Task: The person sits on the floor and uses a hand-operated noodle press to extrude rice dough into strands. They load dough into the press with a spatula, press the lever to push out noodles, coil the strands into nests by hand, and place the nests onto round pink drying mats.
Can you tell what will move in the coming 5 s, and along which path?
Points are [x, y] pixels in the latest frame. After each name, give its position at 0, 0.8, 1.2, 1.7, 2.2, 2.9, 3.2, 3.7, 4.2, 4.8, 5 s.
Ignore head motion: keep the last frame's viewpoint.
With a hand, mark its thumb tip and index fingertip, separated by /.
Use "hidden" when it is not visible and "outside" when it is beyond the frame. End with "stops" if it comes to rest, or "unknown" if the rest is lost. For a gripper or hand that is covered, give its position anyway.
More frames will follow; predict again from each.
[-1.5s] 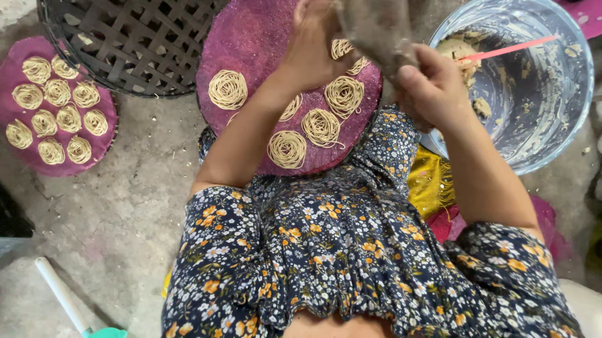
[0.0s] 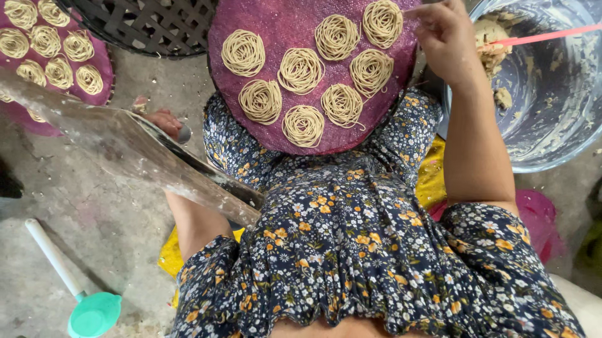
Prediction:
wooden noodle press half with metal barrel: [162, 137] [169, 139] [174, 138] [176, 136] [181, 138] [204, 126] [400, 42] [461, 65] [420, 70] [212, 65] [190, 73]
wooden press lever with white plunger: [118, 143] [125, 143] [125, 145] [130, 142] [140, 143] [183, 118] [430, 20] outside outside [372, 57] [354, 69]
left hand: [166, 108]/[144, 87] [173, 108]/[153, 88] [179, 108]/[160, 88] [187, 109]/[169, 89] [193, 108]/[176, 90] [222, 100]/[205, 80] [382, 49]/[383, 21] [417, 86]/[417, 74] [440, 89]/[475, 54] [247, 63]/outside [231, 76]/[210, 6]
right hand: [421, 28]/[413, 20] [379, 108]/[372, 102] [383, 129]/[373, 121] [372, 132]/[365, 119] [368, 136]/[360, 127] [482, 115]/[502, 104] [522, 17]/outside [522, 65]/[584, 19] outside [440, 127]/[451, 123] [478, 146]/[476, 140]

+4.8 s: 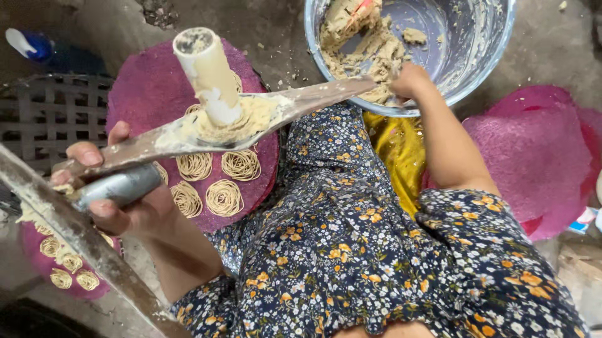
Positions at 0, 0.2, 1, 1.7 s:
wooden noodle press half with metal barrel: [80, 225] [70, 239] [71, 245] [94, 230]
wooden press lever with white plunger: [214, 122] [214, 136] [215, 136] [236, 132]
small metal spatula: hidden [418, 67] [370, 89] [370, 77]
left hand: [107, 204]/[64, 176] [105, 218]/[62, 189] [103, 216]/[56, 184] [145, 207]/[107, 181]
right hand: [389, 88]/[399, 77] [437, 80]/[433, 74] [375, 94]/[386, 95] [382, 84]/[384, 90]

